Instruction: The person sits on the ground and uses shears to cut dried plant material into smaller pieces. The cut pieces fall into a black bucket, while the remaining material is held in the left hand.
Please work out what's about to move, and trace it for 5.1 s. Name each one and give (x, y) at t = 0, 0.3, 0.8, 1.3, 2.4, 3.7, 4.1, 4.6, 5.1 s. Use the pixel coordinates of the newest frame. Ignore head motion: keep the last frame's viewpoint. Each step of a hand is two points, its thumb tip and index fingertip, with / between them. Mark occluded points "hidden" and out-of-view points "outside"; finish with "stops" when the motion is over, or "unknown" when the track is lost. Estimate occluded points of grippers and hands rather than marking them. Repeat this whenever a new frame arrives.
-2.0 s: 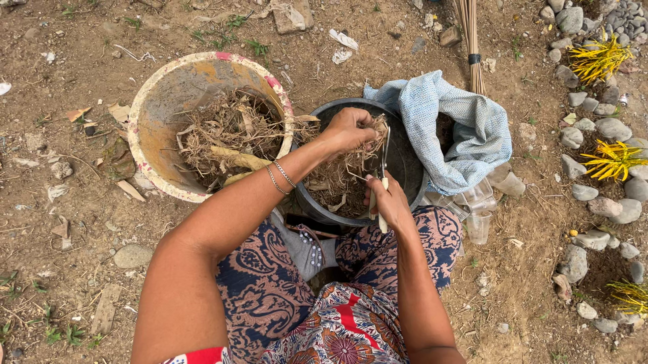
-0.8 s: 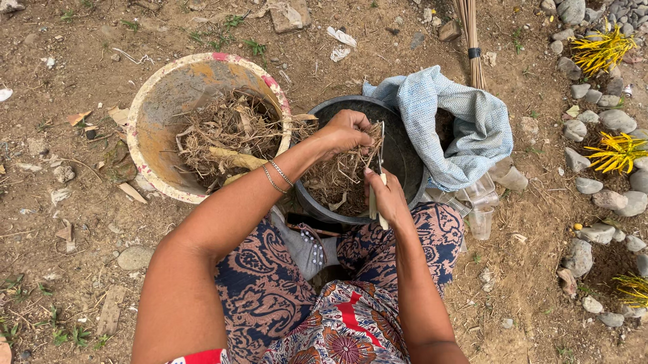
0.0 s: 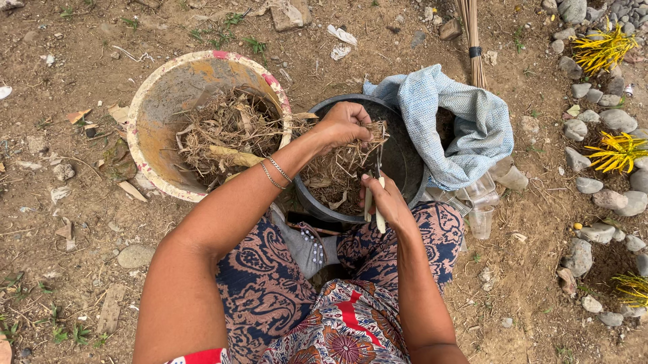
right hand: (367, 176)/(365, 184) (369, 172)/(370, 188) (369, 174)/(366, 190) (369, 168)/(370, 191) (368, 169)/(371, 196) (369, 173)/(367, 197) (367, 172)/(371, 198) (368, 172)/(365, 195) (366, 170)/(366, 196)

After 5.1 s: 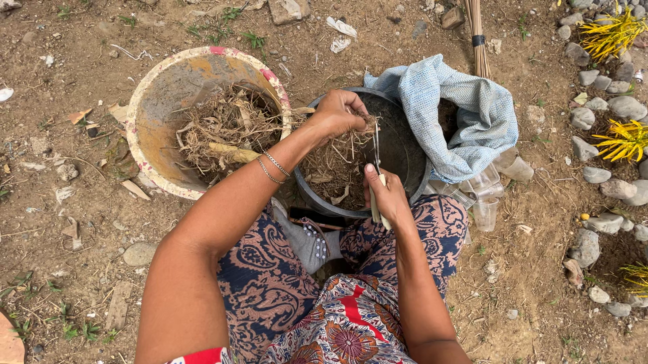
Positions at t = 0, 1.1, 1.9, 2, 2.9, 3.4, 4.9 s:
shears with cream handles: (378, 171) (376, 170) (377, 172) (377, 172) (378, 171) (376, 172) (364, 178)
right hand: (369, 164)/(368, 190) (369, 163)/(368, 191) (370, 167)/(368, 193) (370, 165)/(370, 193) (371, 165)/(366, 191) (369, 166)/(370, 193) (356, 170)/(351, 192)

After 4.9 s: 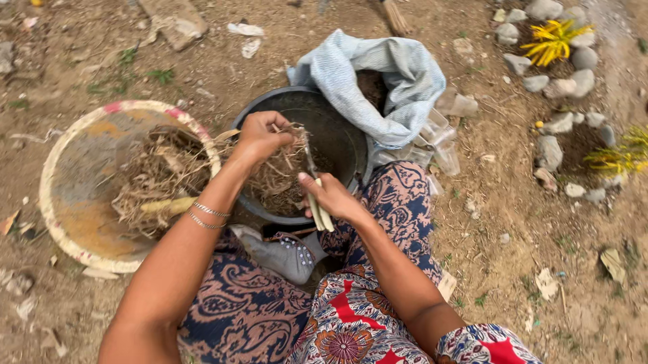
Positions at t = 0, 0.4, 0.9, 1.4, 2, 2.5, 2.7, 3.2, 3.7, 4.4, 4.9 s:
shears with cream handles: (314, 178) (310, 173) (314, 173) (306, 173) (311, 183) (299, 183) (294, 184) (287, 183) (289, 186) (300, 183) (280, 176)
bunch of dried roots and stems: (287, 144) (278, 148) (275, 148) (273, 146) (277, 149) (269, 154) (261, 157) (250, 165) (258, 169) (258, 165) (259, 163)
left hand: (292, 138)/(291, 132) (288, 138)/(286, 131) (284, 142)/(282, 132) (280, 139)/(277, 130) (281, 136)/(276, 136) (274, 147)/(270, 139) (267, 151)/(265, 144) (257, 155)/(256, 150) (261, 157)/(258, 151) (261, 153)/(259, 147) (263, 147)/(260, 141)
right hand: (301, 175)/(308, 196) (302, 178)/(301, 188) (303, 169)/(310, 195) (296, 172)/(295, 191) (301, 188)/(303, 199) (291, 187)/(294, 196) (285, 186)/(291, 193) (281, 184)/(283, 190) (283, 198)/(292, 200) (298, 196)/(302, 189) (274, 200)/(280, 187)

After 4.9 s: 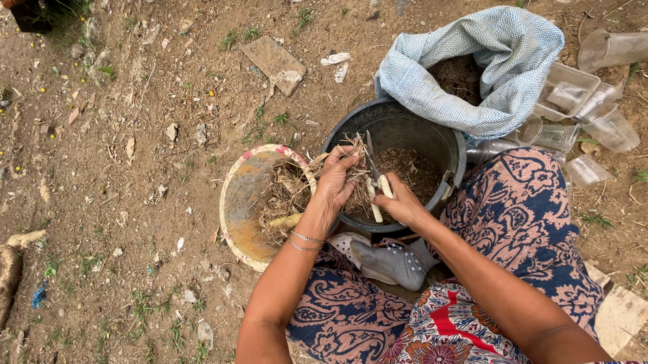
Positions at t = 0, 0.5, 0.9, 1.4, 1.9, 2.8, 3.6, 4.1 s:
right hand: (374, 199)/(380, 186) (380, 196)/(395, 190) (377, 191)/(391, 197) (379, 190)/(388, 182) (377, 185)/(389, 190) (376, 186)/(391, 193) (385, 195)/(392, 201) (381, 192)/(394, 202)

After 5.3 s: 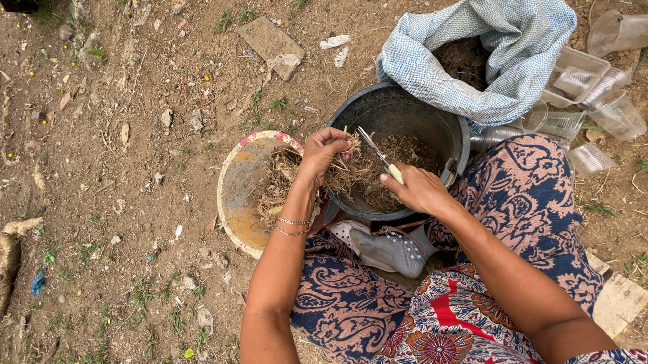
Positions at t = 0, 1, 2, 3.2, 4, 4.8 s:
bunch of dried roots and stems: (345, 158) (344, 154) (351, 157) (351, 152) (355, 153) (360, 150)
left hand: (349, 143)/(348, 137) (349, 142)/(347, 137) (355, 146)/(352, 143) (354, 143)/(350, 142) (359, 145)/(353, 143) (363, 142)/(357, 140)
right hand: (381, 177)/(395, 185) (378, 180)/(390, 178) (379, 181)/(394, 194) (374, 182)/(382, 191) stops

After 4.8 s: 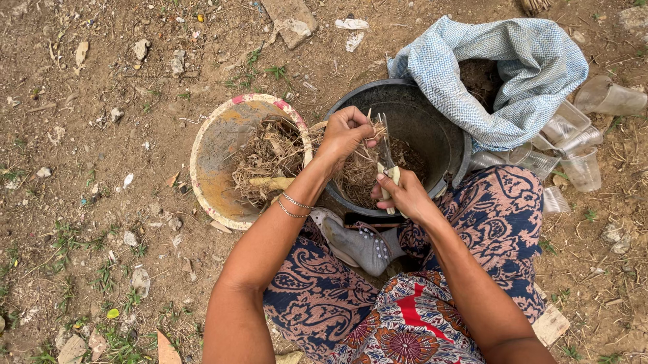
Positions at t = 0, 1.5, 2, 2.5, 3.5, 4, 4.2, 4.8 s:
shears with cream handles: (389, 165) (395, 161) (397, 158) (396, 161) (402, 159) (401, 156) (400, 155) (395, 153)
right hand: (380, 173)/(377, 183) (385, 171)/(400, 192) (385, 167)/(402, 192) (386, 173)/(395, 195) (392, 170)/(406, 178) (390, 162)/(411, 179) (389, 161)/(410, 178) (389, 164)/(409, 184)

